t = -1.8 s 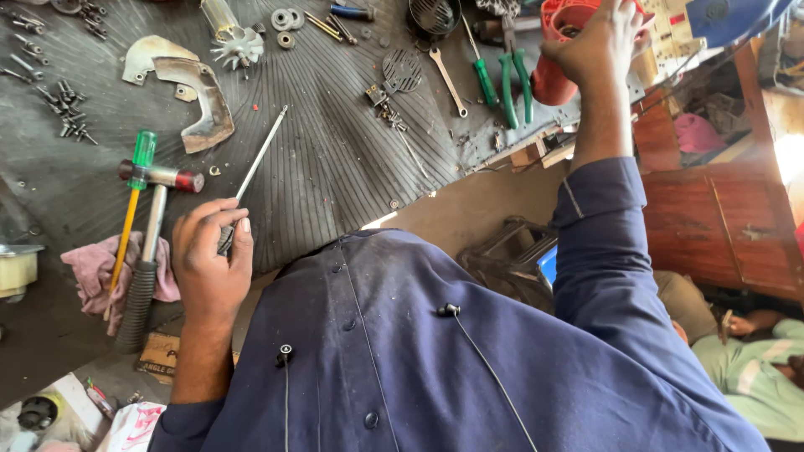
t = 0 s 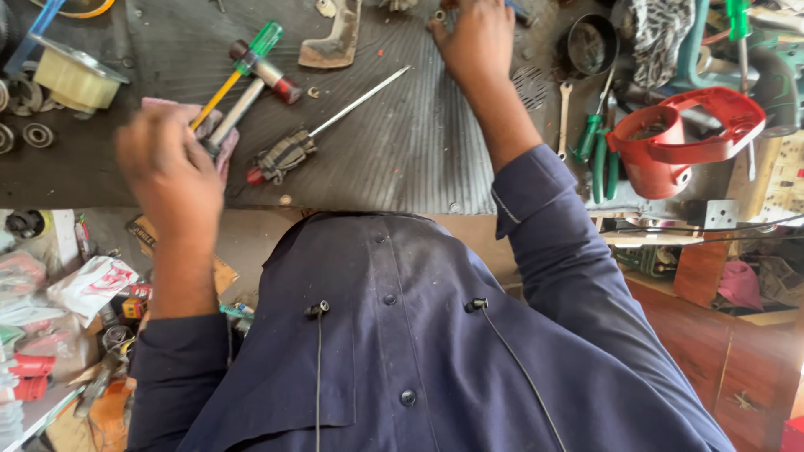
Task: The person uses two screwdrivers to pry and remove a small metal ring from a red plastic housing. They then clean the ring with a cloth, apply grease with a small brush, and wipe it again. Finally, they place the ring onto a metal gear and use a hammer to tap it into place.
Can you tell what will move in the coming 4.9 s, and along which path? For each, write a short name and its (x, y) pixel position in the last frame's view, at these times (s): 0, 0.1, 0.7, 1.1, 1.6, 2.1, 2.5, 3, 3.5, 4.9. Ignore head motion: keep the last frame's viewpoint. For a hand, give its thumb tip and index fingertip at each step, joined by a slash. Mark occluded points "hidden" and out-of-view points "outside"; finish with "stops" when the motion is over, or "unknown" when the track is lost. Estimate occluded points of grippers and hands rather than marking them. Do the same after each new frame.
pink cloth: (201, 132) (186, 134) (106, 42) (308, 176) (321, 135) (362, 167) (390, 178) (387, 154) (417, 184) (449, 179)
small metal ring bearing: hidden (445, 26) (382, 162) (393, 184) (406, 199) (405, 192) (402, 176) (380, 164) hidden hidden
left hand: (196, 140)/(199, 125) (187, 136)/(172, 119) (47, 71)/(25, 16) (283, 154)/(296, 171) (195, 142)/(278, 167) (352, 174)/(362, 154) (374, 195)/(394, 172) (364, 167)/(375, 160) (383, 177)/(391, 161) (403, 192)/(415, 175)

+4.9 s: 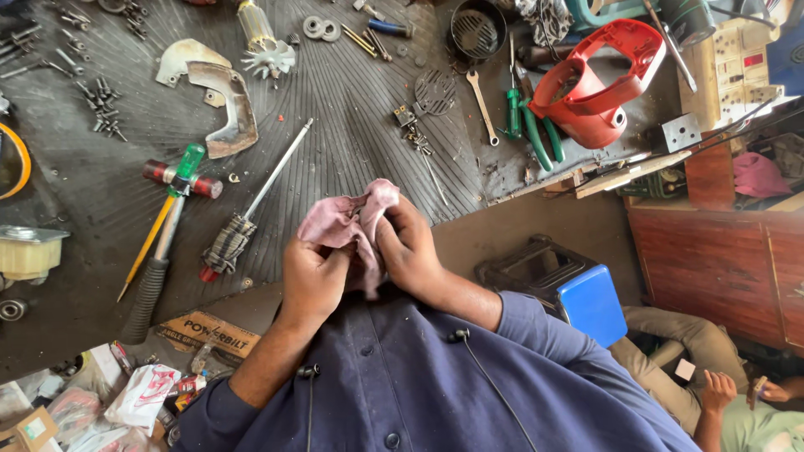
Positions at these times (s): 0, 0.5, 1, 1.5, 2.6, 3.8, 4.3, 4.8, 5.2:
pink cloth: (353, 226) (372, 218) (379, 185) (358, 209) (299, 284) (365, 203) (363, 202) (404, 167) (395, 200)
left hand: (344, 235)/(349, 216) (365, 220)/(370, 207) (372, 198)/(374, 174) (347, 207)/(355, 197) (305, 266)/(293, 266) unknown
right hand: (371, 218)/(364, 214) (392, 209)/(375, 215) (393, 192)/(387, 194) (375, 212)/(366, 197) (344, 257)/(334, 254) (377, 187)/(383, 159) (370, 215)/(387, 193) (446, 144)/(417, 150) (395, 194)/(376, 189)

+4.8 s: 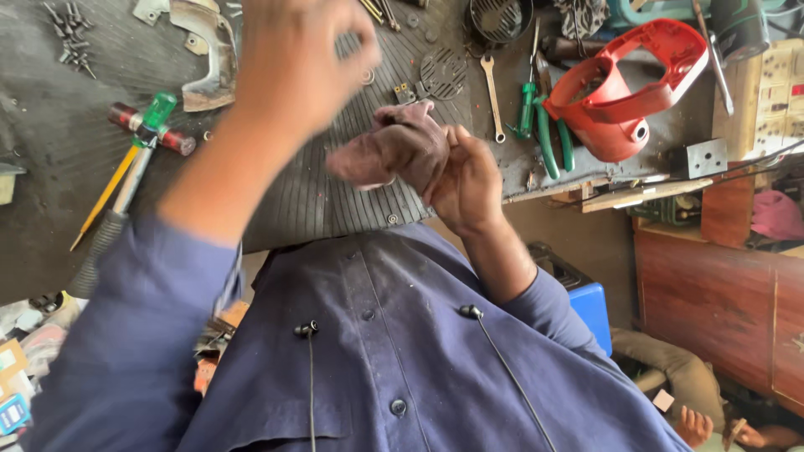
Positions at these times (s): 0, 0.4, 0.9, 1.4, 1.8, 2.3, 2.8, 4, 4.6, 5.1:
pink cloth: (393, 151) (379, 186) (384, 187) (371, 184) (379, 185) (376, 179) (370, 178) (355, 166) stops
small metal pinion gear: hidden hidden hidden hidden hidden (364, 178) (351, 175) (350, 191) (366, 208) (369, 201)
left hand: (380, 78)/(368, 70) (370, 188)/(371, 165) (367, 189)/(362, 164) (357, 176)/(364, 142) (363, 186)/(358, 165) (355, 180)/(357, 163) (340, 167)/(337, 149) (358, 199)/(332, 177) (358, 206)/(352, 203) (350, 202)/(339, 152)
right hand: (448, 132)/(416, 134) (384, 179)/(366, 170) (372, 172)/(352, 167) (369, 159)/(358, 170) (368, 178)/(368, 180) (372, 175)/(359, 181) (365, 165)/(348, 163) (362, 186)/(362, 164) (359, 220)/(373, 193) (365, 211)/(376, 191)

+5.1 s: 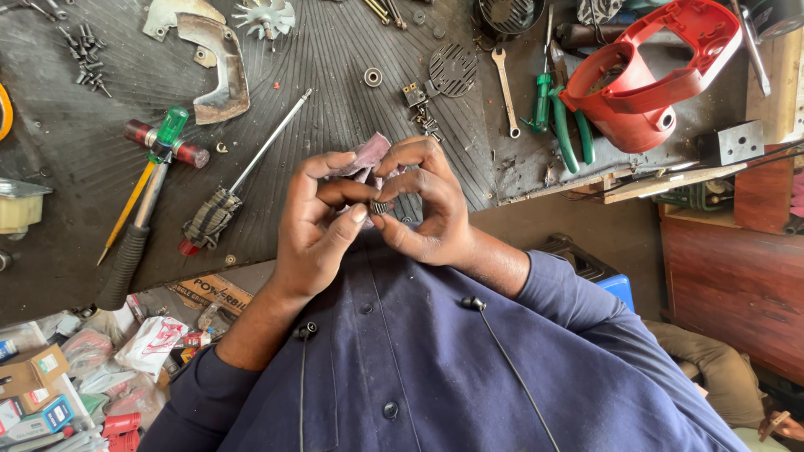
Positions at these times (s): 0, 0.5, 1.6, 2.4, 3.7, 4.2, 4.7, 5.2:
small metal pinion gear: (378, 207) (381, 205) (355, 207) (133, 254) (204, 226) (273, 218) (335, 199) (319, 182)
blue toothbrush: hidden hidden hidden outside outside (182, 242) (300, 205) (296, 202)
right hand: (375, 218)/(385, 197) (378, 214)/(384, 193) (356, 221)/(361, 201) (137, 269)/(131, 244) (206, 240)/(204, 217) (281, 231)/(276, 206) (335, 208)/(331, 189) (328, 189)/(321, 170)

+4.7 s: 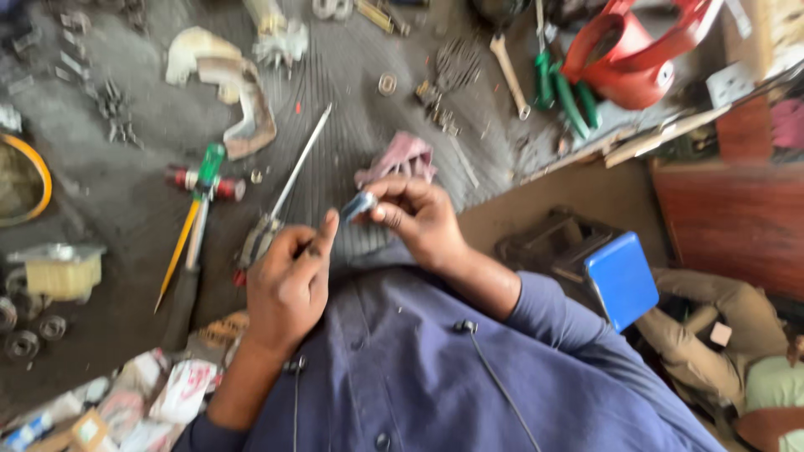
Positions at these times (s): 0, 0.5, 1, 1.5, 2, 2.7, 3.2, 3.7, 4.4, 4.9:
small metal pinion gear: (373, 203) (355, 190) (353, 184) (353, 189) (352, 188) (351, 190) (353, 189) (353, 190) (338, 207) (356, 191)
blue toothbrush: (348, 213) (342, 211) (327, 197) (343, 210) (328, 199) (331, 200) (336, 205) (335, 204) (281, 183) (322, 206)
left hand: (323, 255)/(339, 215) (314, 246)/(328, 204) (312, 243)/(324, 198) (315, 247)/(328, 204) (311, 245)/(322, 200) (313, 247)/(322, 202) (311, 247)/(321, 201) (312, 248)/(322, 202) (339, 215)/(317, 183) (315, 227)/(311, 193)
right hand: (375, 211)/(367, 195) (365, 195)/(355, 179) (360, 192)/(346, 171) (359, 194)/(360, 134) (359, 195)/(357, 136) (358, 197)/(359, 139) (358, 196)/(359, 139) (359, 197)/(359, 139) (347, 220)/(355, 168) (362, 200)/(373, 127)

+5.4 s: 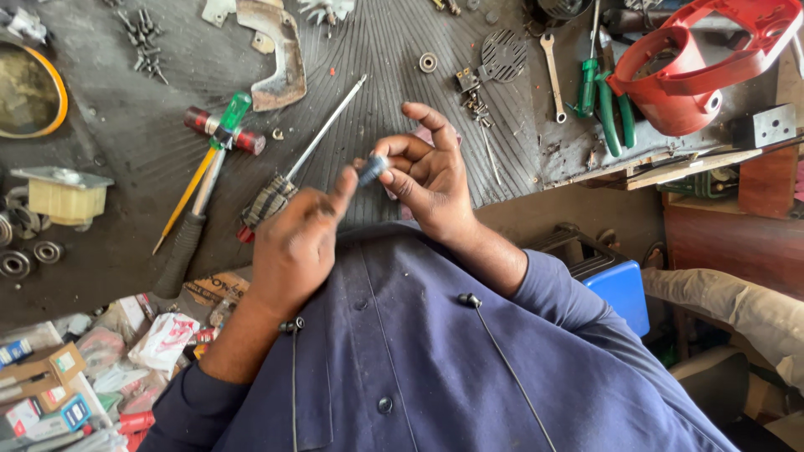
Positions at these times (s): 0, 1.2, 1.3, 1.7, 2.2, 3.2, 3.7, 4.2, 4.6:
small metal pinion gear: (379, 168) (374, 172) (373, 172) (364, 188) (385, 163) (375, 158) (376, 158) (361, 181) (375, 163)
blue toothbrush: (359, 180) (357, 177) (350, 172) (303, 149) (356, 172) (353, 158) (365, 169) (299, 149) (347, 172)
left hand: (328, 215)/(351, 170) (327, 216)/(347, 170) (328, 211)/(337, 164) (353, 189)/(339, 163) (339, 208)/(352, 164) (334, 203)/(350, 154) (331, 203)/(349, 156) (347, 184)/(326, 137) (339, 194)/(338, 151)
right hand: (386, 174)/(409, 107) (382, 180)/(406, 115) (381, 180)/(406, 116) (367, 202)/(396, 144) (392, 172)/(421, 105) (384, 165)/(406, 111) (381, 165)/(401, 115) (363, 194)/(389, 136) (378, 173)/(409, 113)

